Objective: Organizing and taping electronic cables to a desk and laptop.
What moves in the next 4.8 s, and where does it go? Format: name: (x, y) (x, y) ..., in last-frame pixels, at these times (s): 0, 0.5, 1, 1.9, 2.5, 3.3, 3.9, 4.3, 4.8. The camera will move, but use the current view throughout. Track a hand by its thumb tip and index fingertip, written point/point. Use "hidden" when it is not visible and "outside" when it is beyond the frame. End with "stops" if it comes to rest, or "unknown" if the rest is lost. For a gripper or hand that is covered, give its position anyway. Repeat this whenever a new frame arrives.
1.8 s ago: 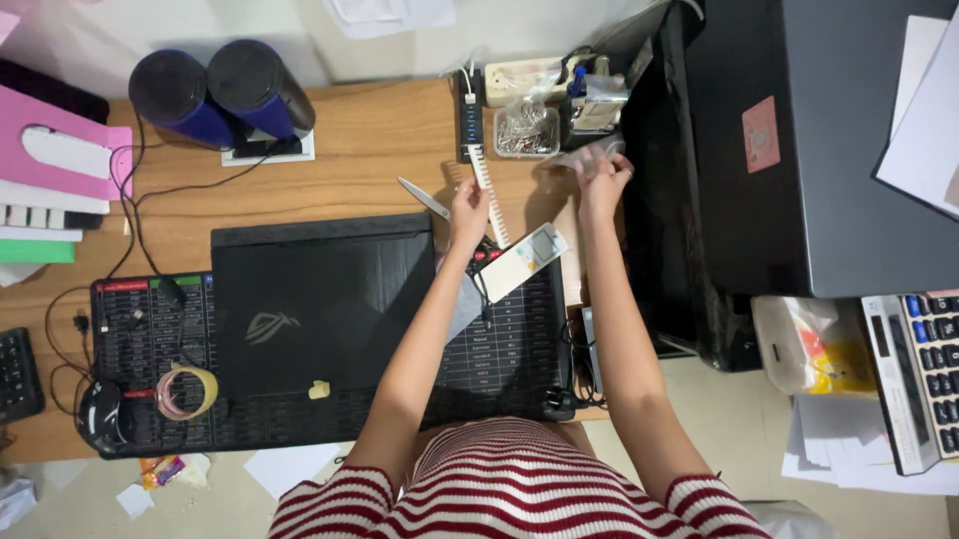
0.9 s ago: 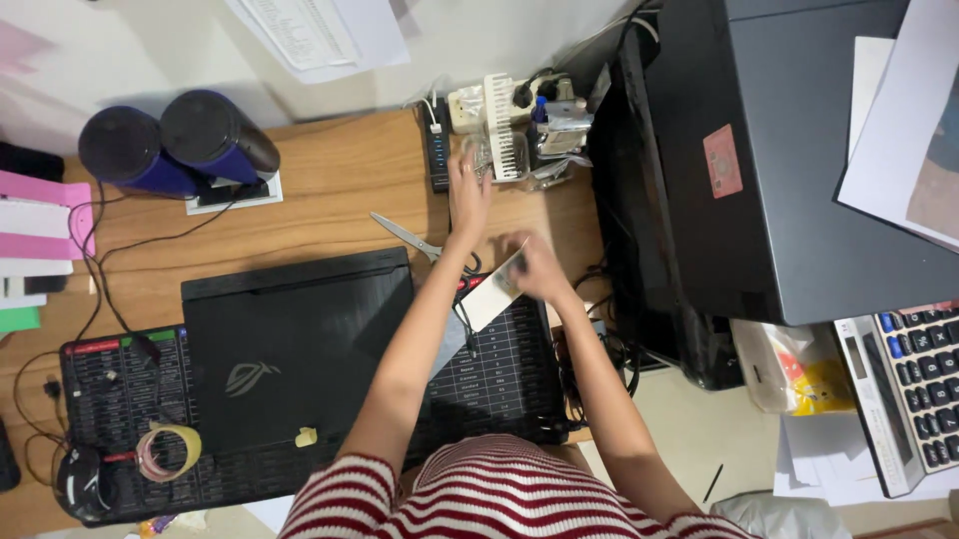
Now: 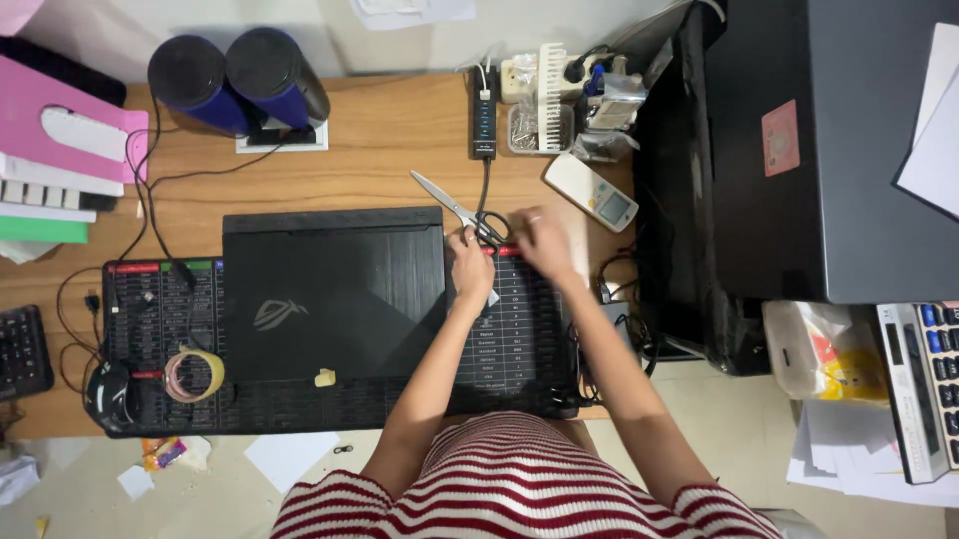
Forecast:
black-handled scissors: (468, 219) (503, 231) (554, 214) stops
flat translucent plastic pouch: (490, 296) (490, 296) (490, 296) (448, 310) (476, 415) (432, 471) hidden hidden hidden
left hand: (486, 254)/(471, 228) (478, 255)/(474, 243) (486, 308)/(460, 282) (444, 351)/(437, 309) (450, 359)/(444, 315) (426, 437)/(421, 427) (445, 421)/(461, 387) (443, 441)/(442, 401) (404, 333)/(406, 327)
right hand: (522, 233)/(523, 215) (516, 265)/(527, 248) (523, 269)/(528, 258) (473, 307)/(482, 310) (510, 421)/(514, 420) (444, 461)/(461, 455) (460, 354)/(468, 321) (457, 277)/(463, 248) (451, 240)/(458, 239)

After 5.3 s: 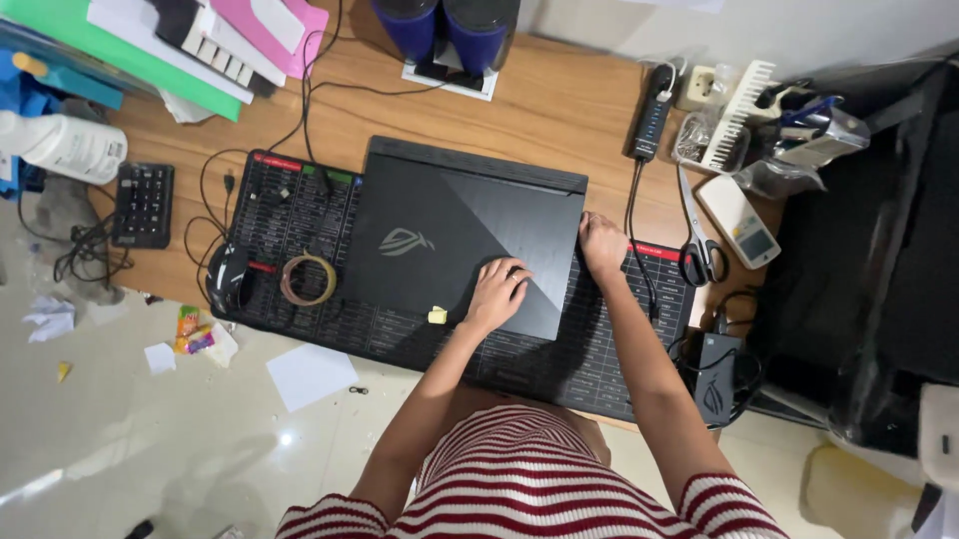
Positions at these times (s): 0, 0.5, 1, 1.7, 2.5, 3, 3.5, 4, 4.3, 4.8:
black cable with inline module: (321, 181) (321, 181) (321, 181) (321, 181) (321, 181) (252, 171) (245, 157) (257, 114) (257, 69) (360, 91)
left hand: (524, 285)/(528, 274) (410, 309)/(415, 299) (376, 348)/(379, 340) (369, 323)/(374, 316) (325, 215)/(328, 217) (235, 195)/(244, 170) (227, 208)/(249, 216) (241, 131)/(266, 127) (254, 88)/(276, 76) (446, 71)/(461, 74)
right hand: (585, 213)/(588, 217) (469, 258)/(477, 217) (432, 335)/(425, 299) (433, 328)/(436, 316) (384, 265)/(384, 262) (277, 252)/(270, 265) (297, 175)/(284, 168) (310, 219)/(310, 219) (418, 190)/(421, 203) (573, 181)/(583, 183)

